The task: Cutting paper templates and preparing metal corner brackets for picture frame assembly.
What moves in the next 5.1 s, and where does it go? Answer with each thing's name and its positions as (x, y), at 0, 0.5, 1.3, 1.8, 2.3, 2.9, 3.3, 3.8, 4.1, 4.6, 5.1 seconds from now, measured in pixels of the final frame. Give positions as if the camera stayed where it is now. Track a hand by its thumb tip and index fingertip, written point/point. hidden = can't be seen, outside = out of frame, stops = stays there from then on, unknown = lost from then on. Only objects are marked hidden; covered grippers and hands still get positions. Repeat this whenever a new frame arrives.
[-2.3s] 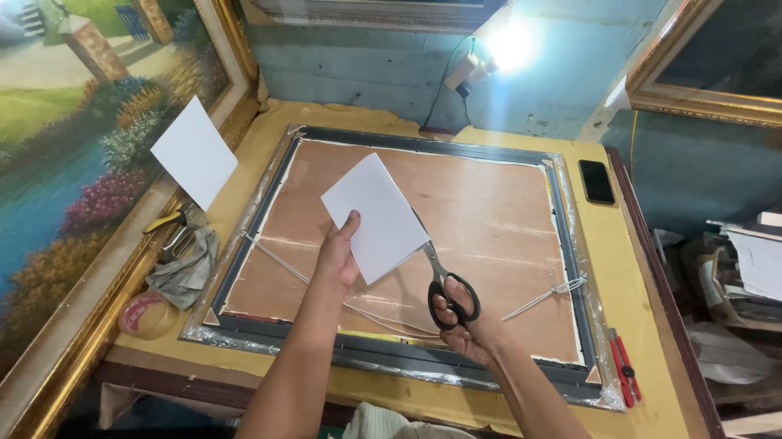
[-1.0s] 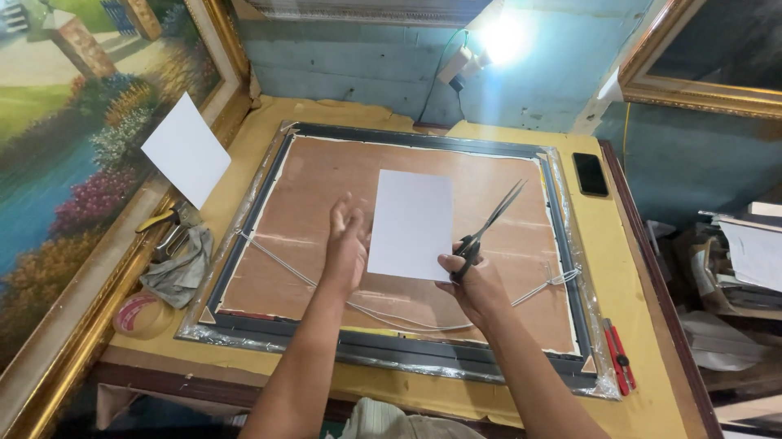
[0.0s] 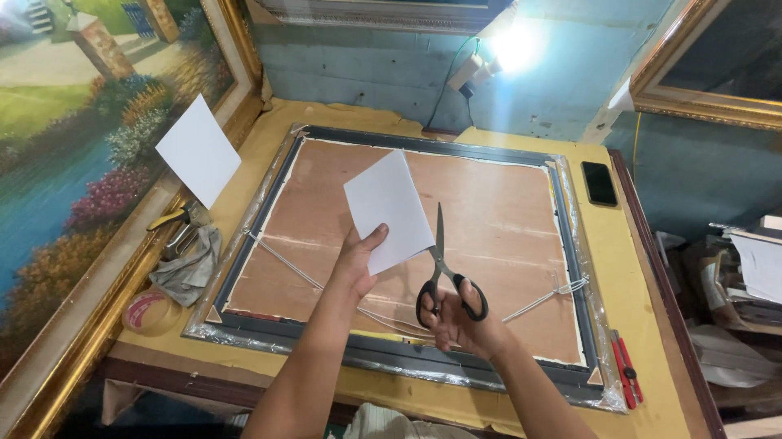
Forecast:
black-handled scissors: (442, 271) (441, 273) (476, 253) (497, 240) (410, 295) (259, 318) (163, 308) (163, 306) (182, 309) (218, 303) (240, 301)
folded white paper: (389, 210) (384, 209) (409, 227) (431, 257) (346, 226) (213, 275) (139, 272) (147, 278) (177, 289) (200, 297) (186, 309)
left hand: (386, 226)/(381, 212) (382, 224)/(375, 208) (417, 239)/(397, 229) (402, 285)/(402, 257) (334, 247)/(320, 231) (203, 301)/(183, 291) (125, 297)/(114, 289) (136, 303)/(125, 296) (162, 311)/(140, 319) (194, 314)/(177, 317) (195, 314)/(178, 318)
right hand: (465, 282)/(431, 309) (447, 284)/(439, 308) (423, 260)/(440, 259) (460, 267)/(472, 257) (393, 306)/(395, 315) (245, 333)/(265, 344) (152, 325)/(182, 347) (152, 325)/(181, 342) (170, 331)/(199, 337) (214, 328)/(226, 332) (221, 315)/(242, 329)

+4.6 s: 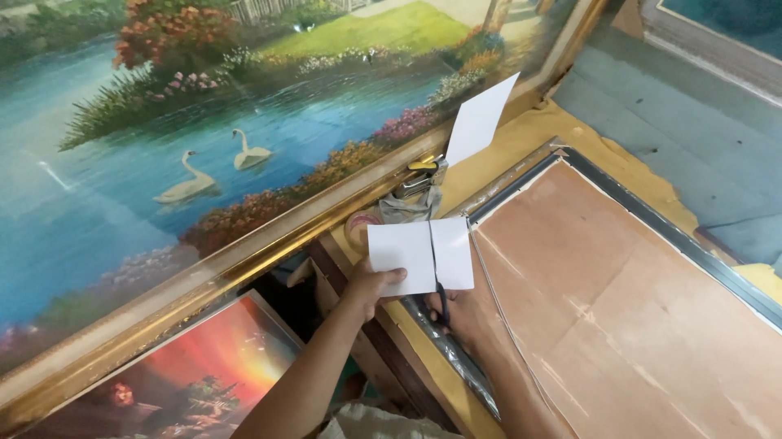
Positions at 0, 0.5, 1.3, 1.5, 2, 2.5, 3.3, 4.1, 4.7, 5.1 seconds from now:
black-handled scissors: (439, 283) (462, 300) (464, 307) (464, 306) (463, 308) (465, 306) (471, 303) (467, 299) (481, 288) (469, 285)
folded white paper: (413, 256) (402, 261) (463, 245) (462, 245) (462, 246) (463, 244) (470, 265) (459, 264) (472, 275) (457, 273)
left hand: (405, 270)/(383, 256) (411, 274)/(388, 261) (455, 261)/(454, 247) (455, 260)/(453, 245) (454, 261)/(454, 243) (456, 259)/(454, 243) (472, 278)/(454, 258) (467, 245)/(452, 243) (485, 260)/(468, 255) (463, 258)/(453, 258)
right hand: (423, 301)/(430, 313) (444, 301)/(445, 322) (452, 317)/(451, 341) (451, 312)/(449, 341) (452, 311)/(450, 343) (453, 309)/(449, 344) (453, 312)/(458, 340) (449, 306)/(449, 327) (465, 284)/(463, 317) (456, 279)/(458, 310)

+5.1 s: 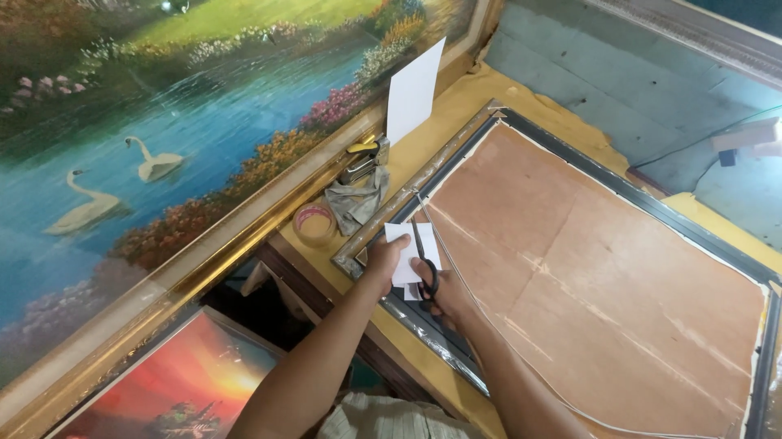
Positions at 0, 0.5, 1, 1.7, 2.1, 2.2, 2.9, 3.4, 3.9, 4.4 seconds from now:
black-handled scissors: (424, 261) (472, 248) (454, 249) (468, 254) (474, 262) (474, 265) (505, 268) (581, 273) (553, 273) (608, 293)
folded white paper: (412, 251) (422, 259) (404, 255) (414, 255) (393, 225) (367, 188) (354, 194) stops
white paper sheet: (413, 93) (413, 93) (413, 93) (413, 93) (413, 93) (413, 93) (418, 67) (499, 172) (538, 230) (544, 275)
left hand: (414, 236)/(406, 237) (417, 238)/(392, 239) (406, 253)/(389, 236) (414, 245)/(396, 230) (387, 221)/(373, 194) (355, 185)/(353, 163) (411, 109)/(405, 99) (455, 146)/(452, 130) (552, 245)/(535, 230) (568, 264)/(543, 258)
right hand: (410, 258)/(417, 287) (440, 249)/(445, 255) (427, 247)/(423, 253) (447, 246)/(437, 256) (450, 248)/(442, 257) (453, 253)/(441, 261) (488, 245)/(468, 256) (522, 270)/(533, 249) (517, 283)/(549, 257) (548, 290)/(570, 278)

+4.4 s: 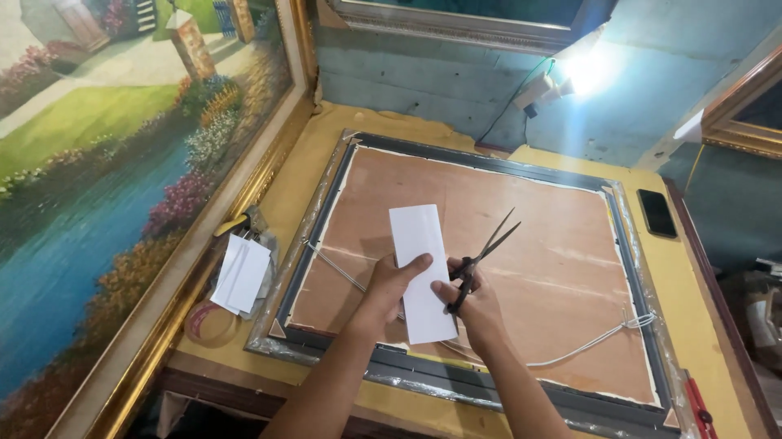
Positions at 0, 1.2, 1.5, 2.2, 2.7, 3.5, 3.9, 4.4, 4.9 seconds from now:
black-handled scissors: (475, 262) (523, 274) (433, 323) (491, 266) (494, 271) (506, 255) (506, 247) (468, 259) (436, 288)
white paper sheet: (423, 272) (459, 261) (423, 259) (441, 270) (445, 272) (443, 281) (439, 274) (409, 240) (369, 230)
left hand: (435, 254)/(421, 255) (411, 252)/(429, 248) (436, 248)/(415, 232) (450, 253)/(434, 251) (466, 259)/(434, 258) (465, 282)/(436, 268) (458, 269)/(429, 259) (420, 231)/(398, 232) (365, 215)/(364, 223)
right hand: (429, 284)/(447, 262) (488, 279)/(511, 274) (436, 315)/(438, 309) (449, 281)/(466, 270) (447, 276)/(462, 269) (465, 254)/(476, 254) (465, 247)/(479, 248) (431, 278)/(446, 275) (463, 292)/(428, 334)

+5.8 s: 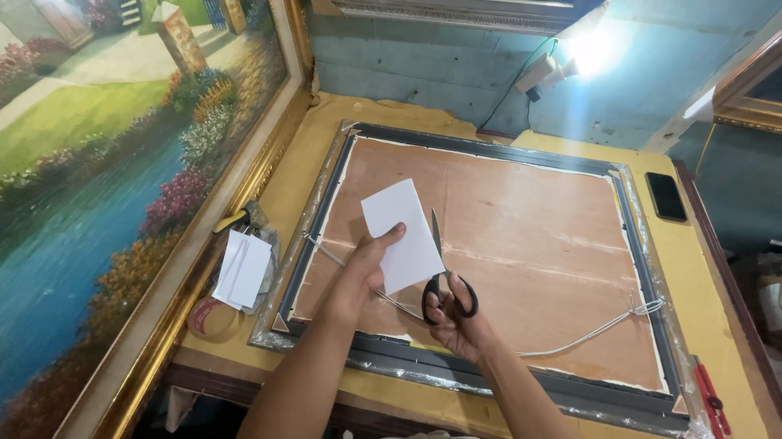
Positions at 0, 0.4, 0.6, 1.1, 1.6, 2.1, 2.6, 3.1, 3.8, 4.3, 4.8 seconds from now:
black-handled scissors: (445, 274) (443, 271) (444, 274) (473, 259) (476, 236) (439, 285) (443, 279) (438, 276) (481, 257) (417, 297) (421, 290)
white paper sheet: (402, 235) (404, 242) (405, 242) (408, 241) (418, 225) (374, 207) (380, 203) (387, 209) (413, 231) (380, 206) (398, 212)
left hand: (404, 226)/(403, 228) (414, 234)/(406, 235) (415, 235)/(409, 236) (399, 257)/(401, 242) (423, 244)/(408, 224) (381, 219)/(371, 215) (386, 219)/(376, 209) (398, 224)/(382, 215) (427, 245)/(412, 233) (386, 232)/(379, 223) (400, 238)/(393, 228)
right hand: (451, 274)/(434, 303) (448, 270)/(436, 298) (444, 270)/(441, 296) (476, 253)/(441, 276) (435, 253)/(449, 248) (462, 295)/(433, 328) (464, 289)/(438, 322) (438, 282)/(440, 306) (437, 264)/(447, 277) (408, 314)/(399, 308) (411, 305)/(401, 310)

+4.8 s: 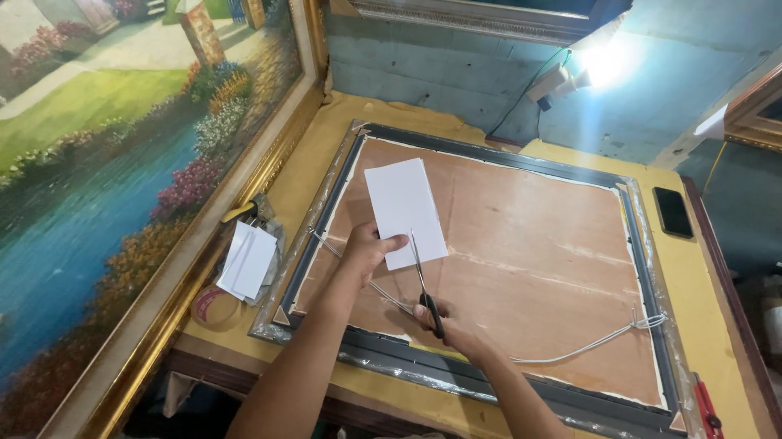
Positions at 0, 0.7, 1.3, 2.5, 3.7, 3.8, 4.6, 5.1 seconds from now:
black-handled scissors: (424, 290) (425, 289) (422, 291) (425, 296) (442, 281) (442, 281) (441, 296) (486, 272)
white paper sheet: (406, 212) (409, 214) (404, 215) (409, 225) (434, 247) (433, 248) (430, 287) (438, 301)
left hand: (406, 238)/(399, 227) (409, 239)/(401, 227) (404, 241)/(397, 228) (409, 253)/(404, 239) (437, 249)/(432, 248) (439, 248)/(433, 246) (439, 266)/(426, 277) (448, 272)/(426, 278)
right hand: (413, 304)/(403, 309) (415, 301)/(407, 310) (411, 303)/(404, 315) (413, 307)/(422, 327) (427, 282)/(427, 313) (428, 284)/(429, 313) (422, 298)/(434, 324) (460, 270)/(461, 289)

